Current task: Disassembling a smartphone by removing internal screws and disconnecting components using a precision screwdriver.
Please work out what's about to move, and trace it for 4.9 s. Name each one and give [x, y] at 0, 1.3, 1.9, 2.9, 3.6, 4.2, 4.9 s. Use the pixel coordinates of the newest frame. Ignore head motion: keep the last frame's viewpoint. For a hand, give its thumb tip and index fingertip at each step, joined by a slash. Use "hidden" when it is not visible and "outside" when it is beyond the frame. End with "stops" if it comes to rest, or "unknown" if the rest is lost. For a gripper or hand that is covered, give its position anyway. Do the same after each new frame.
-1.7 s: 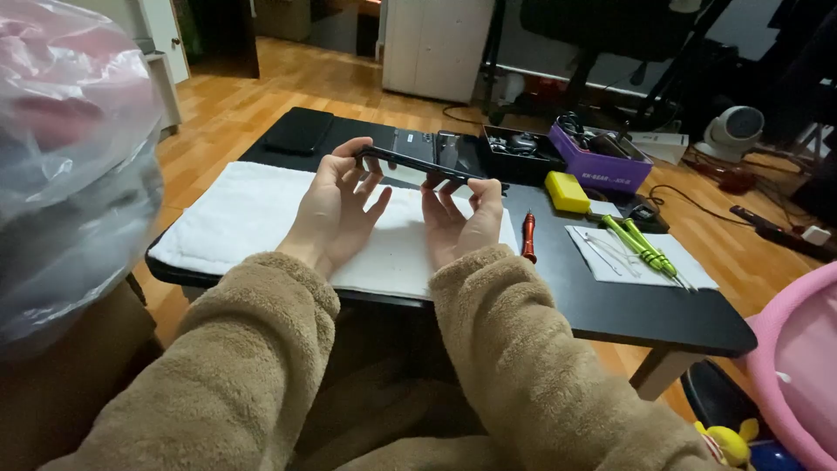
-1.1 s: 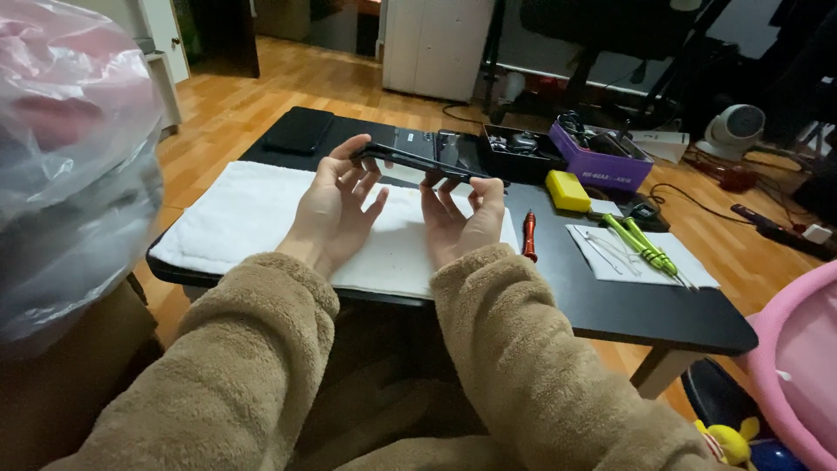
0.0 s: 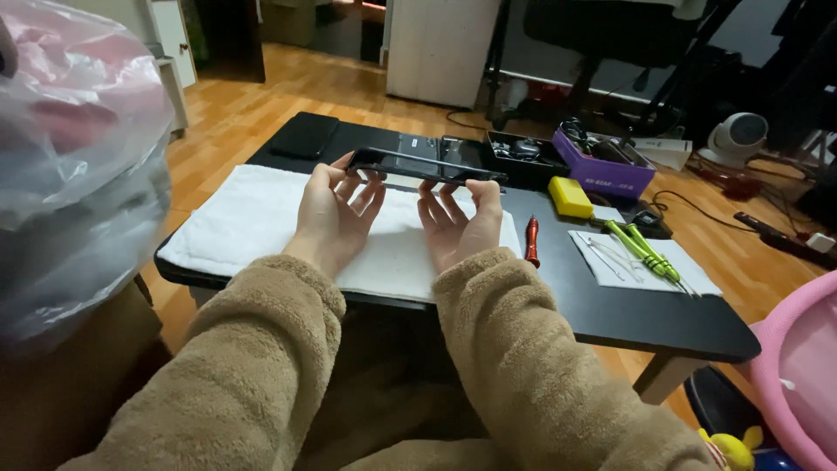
smartphone body with orange ribbon cables: [425, 175] [428, 179] [426, 179] [424, 185] [424, 188] [425, 206] [425, 205]
black plastic phone midframe: [426, 162] [428, 171] [426, 170] [415, 157] [399, 138] [396, 132] [388, 146]
left hand: [347, 175]/[358, 155] [361, 136]/[376, 151] [391, 153]/[373, 153] [329, 136]/[358, 159] [321, 152]/[355, 164] [338, 171]/[350, 163] [352, 172]/[351, 172]
right hand: [463, 178]/[473, 194] [459, 174]/[460, 183] [459, 171]/[455, 184] [460, 170]/[458, 183] [462, 180]/[465, 184] [461, 166]/[454, 180] [454, 172]/[475, 182]

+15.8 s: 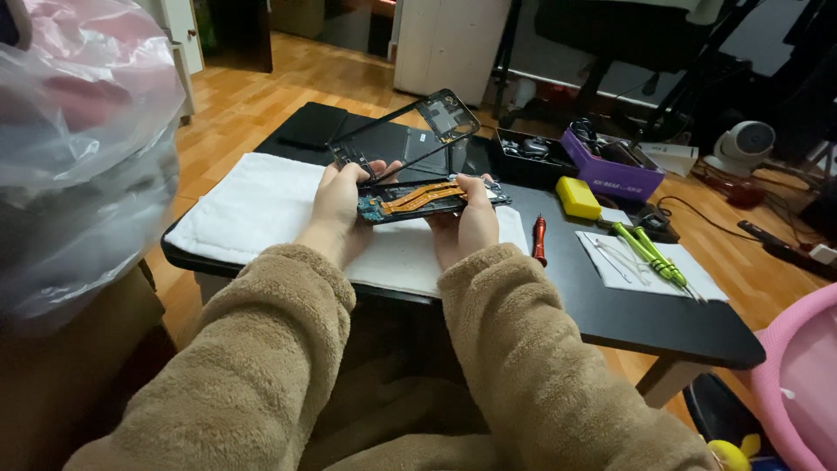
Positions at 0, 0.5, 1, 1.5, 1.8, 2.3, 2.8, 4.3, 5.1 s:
right hand: [457, 178]/[479, 179] [456, 179]/[479, 179] [456, 178]/[475, 179] [453, 182]/[479, 178] [452, 180]/[470, 179] [452, 183]/[481, 178] [453, 181]/[478, 178] [452, 182]/[477, 179] [451, 180]/[462, 181]

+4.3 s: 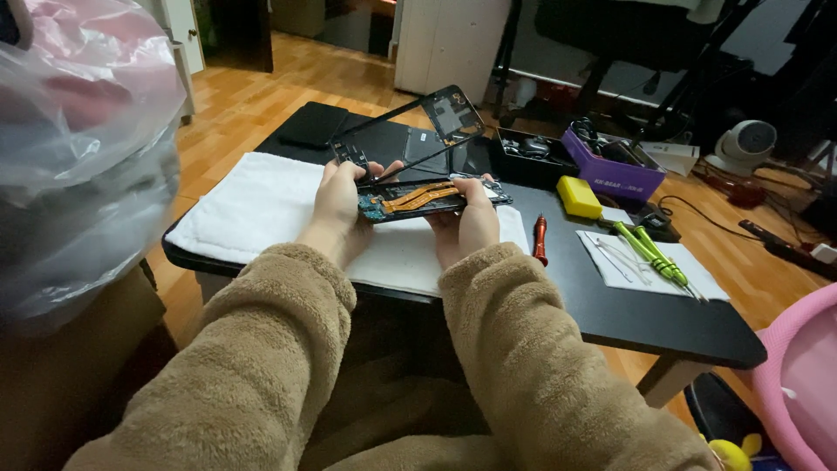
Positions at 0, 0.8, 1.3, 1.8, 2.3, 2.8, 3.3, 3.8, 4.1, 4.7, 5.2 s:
black plastic phone midframe: [407, 136] [408, 135] [407, 144] [404, 135] [401, 136] [397, 141] [375, 140] [357, 153] [359, 141] [381, 142] [381, 142]
left hand: [365, 172]/[360, 158] [363, 172]/[358, 155] [364, 168]/[367, 159] [364, 176]/[352, 148] [360, 169]/[347, 145] [352, 169]/[344, 148] [354, 178]/[321, 142] [340, 173]/[325, 158] [368, 145]/[340, 133] [348, 168]/[364, 168] [374, 179]/[368, 174]
right hand: [453, 182]/[478, 178] [452, 180]/[463, 181] [452, 182]/[481, 178] [451, 180]/[466, 181] [452, 180]/[479, 178] [450, 181]/[474, 179] [448, 180]/[462, 178] [454, 178]/[456, 184] [467, 183]/[457, 193] [456, 187]/[461, 184] [472, 190]/[478, 193]

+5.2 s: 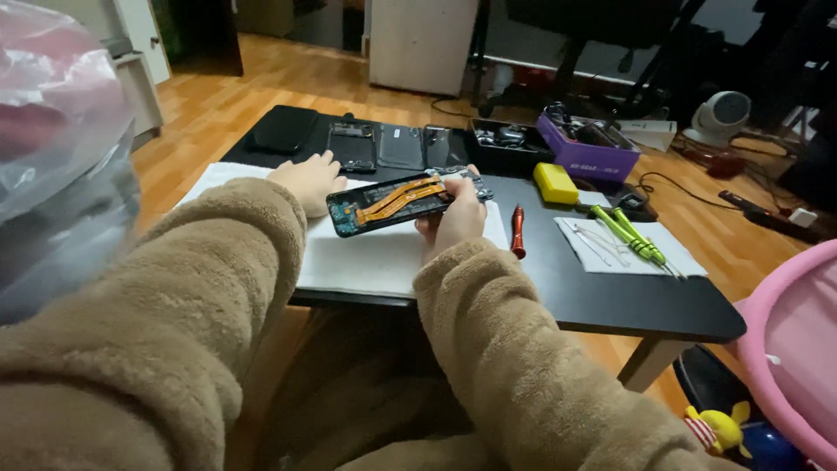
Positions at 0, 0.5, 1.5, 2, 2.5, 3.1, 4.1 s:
smartphone body with orange ribbon cables: [407, 200] [406, 205] [403, 189] [394, 189] stops
left hand: [348, 179]/[343, 174] [359, 182]/[346, 177] [411, 174]/[388, 177] [395, 232]/[375, 172] [397, 230]/[375, 171] stops
right hand: [447, 184]/[455, 186] [446, 190]/[467, 177] [437, 177]/[476, 163] [439, 170]/[461, 159] [439, 173]/[471, 150] [437, 178]/[462, 161] [427, 186]/[456, 162]

